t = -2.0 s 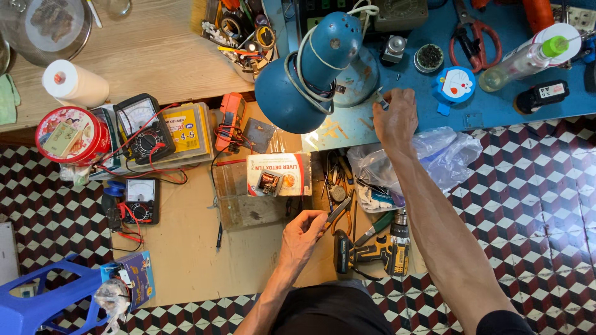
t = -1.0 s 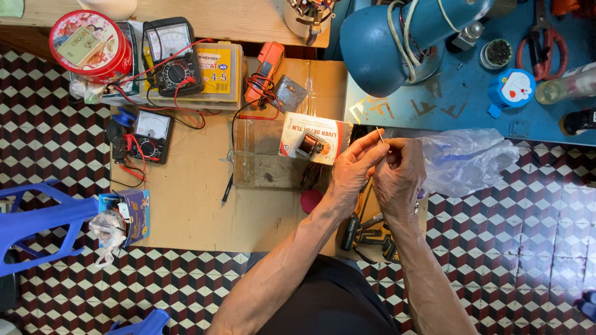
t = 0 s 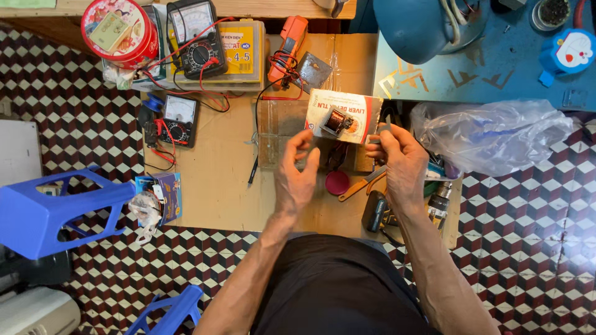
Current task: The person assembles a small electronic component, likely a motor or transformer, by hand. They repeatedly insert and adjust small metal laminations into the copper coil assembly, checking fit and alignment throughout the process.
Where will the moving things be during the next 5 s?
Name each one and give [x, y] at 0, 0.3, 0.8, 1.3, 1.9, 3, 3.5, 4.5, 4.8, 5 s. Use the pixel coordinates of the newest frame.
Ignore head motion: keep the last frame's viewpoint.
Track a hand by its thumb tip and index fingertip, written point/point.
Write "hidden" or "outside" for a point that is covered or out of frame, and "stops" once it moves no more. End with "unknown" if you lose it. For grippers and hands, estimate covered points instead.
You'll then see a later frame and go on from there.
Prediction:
small copper coil transformer: [335, 121] [335, 121] [333, 126] [332, 130] [332, 133] [333, 135] [331, 134] [334, 131] [335, 127] [337, 125]
thin metal lamination: [385, 128] [359, 132] [367, 132] [360, 137] [346, 138] [343, 137] hidden hidden hidden hidden
left hand: [318, 150]/[309, 131] [320, 145]/[324, 94] [320, 138]/[337, 103] [324, 144]/[331, 113] [326, 147]/[329, 116] [325, 151]/[333, 120] [325, 151]/[331, 118] [327, 149]/[329, 113] [331, 145]/[330, 107] [324, 128]/[327, 108]
right hand: [387, 132]/[379, 126] [370, 127]/[365, 119] [376, 134]/[372, 123] [367, 131]/[361, 129] [349, 129]/[346, 123] [350, 136]/[347, 132] [342, 138]/[346, 137] [341, 155]/[345, 135] [343, 150]/[352, 127] [340, 145]/[353, 119]

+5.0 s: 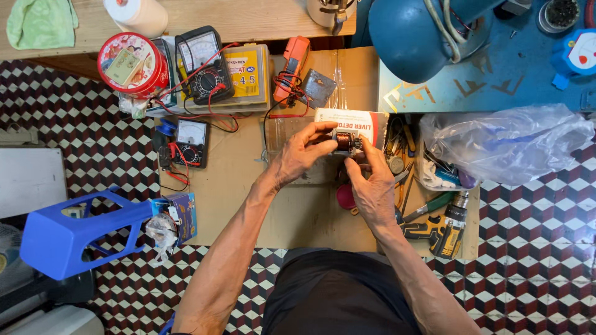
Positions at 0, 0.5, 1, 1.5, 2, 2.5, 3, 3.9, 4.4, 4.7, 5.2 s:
left hand: [332, 144]/[334, 125] [334, 132]/[341, 125] [336, 137]/[340, 131] [337, 134]/[340, 133] [337, 134]/[340, 132] [333, 140]/[339, 130] [339, 142]/[342, 128] [347, 154]/[336, 121] [344, 154]/[334, 125] [340, 155]/[330, 124] [335, 155]/[326, 126]
right hand: [349, 161]/[361, 135] [335, 161]/[347, 151] [335, 153]/[350, 146] [336, 154]/[351, 146] [353, 159]/[366, 140] [364, 154]/[363, 142] [368, 149]/[368, 140] [365, 125]/[362, 117] stops

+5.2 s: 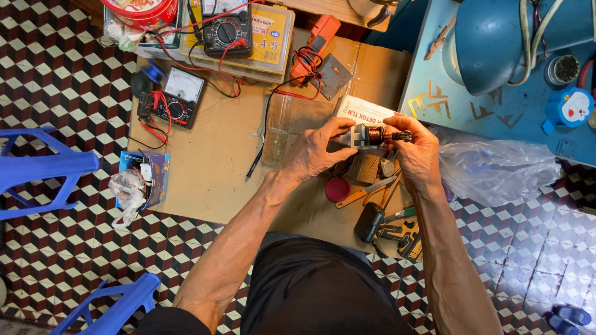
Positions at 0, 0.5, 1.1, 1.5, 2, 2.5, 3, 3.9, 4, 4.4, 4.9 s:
small copper coil transformer: [372, 136] [373, 136] [374, 134] [373, 135] [373, 134] [370, 134] [364, 135] [353, 129] [353, 128] [361, 142] [361, 140]
left hand: [353, 152]/[349, 122] [356, 152]/[354, 120] [354, 134]/[351, 118] [359, 131]/[357, 118] [359, 131]/[355, 125] [367, 153]/[354, 126] [371, 148]/[357, 123] [359, 144]/[351, 119] [357, 143]/[349, 121] [357, 147]/[357, 133] [354, 143]/[352, 132]
right hand: [387, 130]/[386, 122] [386, 129]/[385, 121] [387, 128]/[385, 120] [386, 129]/[384, 120] [387, 133]/[385, 121] [385, 136]/[385, 124] [384, 135]/[380, 128] [375, 134]/[370, 136] [375, 132]/[372, 135] [383, 138]/[375, 144] [383, 138]/[374, 142]

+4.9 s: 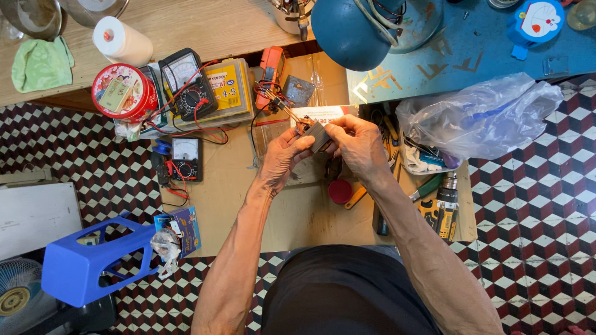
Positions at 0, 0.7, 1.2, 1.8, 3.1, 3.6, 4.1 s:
left hand: [308, 139]/[311, 129] [306, 137]/[309, 126] [310, 135]/[312, 128] [318, 141]/[316, 127] [311, 138]/[315, 132] [319, 137]/[316, 127] [330, 134]/[312, 119]
right hand: [328, 125]/[325, 131] [326, 123]/[323, 127] [314, 149]/[323, 119] [320, 147]/[327, 119] [316, 153]/[326, 123] [320, 149]/[328, 119] [344, 125]/[330, 120]

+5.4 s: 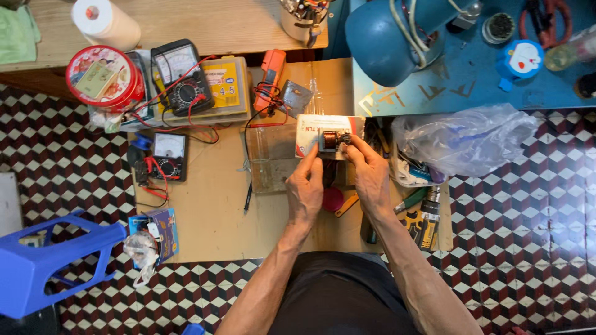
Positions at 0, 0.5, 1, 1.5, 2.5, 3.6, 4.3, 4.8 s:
clear plastic bag: [466, 140] [466, 140] [466, 140] [478, 146] [445, 167] [463, 184] [476, 200] [485, 168]
left hand: [317, 162]/[313, 148] [322, 169]/[313, 149] [310, 181]/[306, 164] [445, 156]/[446, 136] [424, 168]/[413, 134] [539, 252]/[532, 220] [557, 307]/[571, 269] [587, 240]/[587, 202]
right hand: [351, 149]/[350, 136] [336, 166]/[339, 147] [408, 165]/[408, 153] [443, 168]/[439, 167] [390, 184]/[390, 164] [432, 163]/[423, 151] [449, 179]/[438, 168] [466, 156]/[453, 143]

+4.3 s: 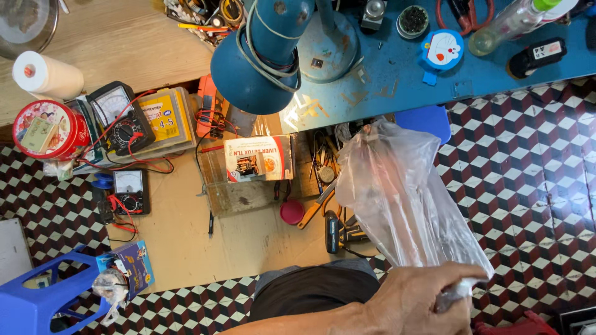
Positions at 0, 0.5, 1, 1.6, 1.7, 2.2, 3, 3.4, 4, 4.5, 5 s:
clear plastic bag: [405, 200] [400, 169] [408, 197] [416, 173] [422, 174] [399, 164] [355, 220] [362, 225] [337, 177] [436, 162] [331, 233]
bunch of E-shaped metal laminations: hidden hidden hidden hidden [400, 187] [463, 182] [403, 91] [367, 78] [360, 76] stops
left hand: [464, 313]/[481, 270] [463, 245]/[467, 203] [468, 296]/[477, 252] [405, 188]/[403, 155] [371, 166]/[367, 136] [338, 161]/[332, 135] [335, 211]/[319, 190] [329, 208]/[327, 200] [301, 183]/[298, 174] [351, 262]/[354, 233] [320, 244]/[295, 191]
right hand: [390, 178]/[379, 167] [395, 154]/[383, 141] [405, 161]/[390, 149] [417, 160]/[398, 152] [403, 168]/[400, 165] [482, 166]/[465, 166] [406, 66]/[395, 71] [342, 64]/[350, 69] [372, 154]/[383, 150] [399, 182]/[400, 174] [339, 207]/[334, 204]

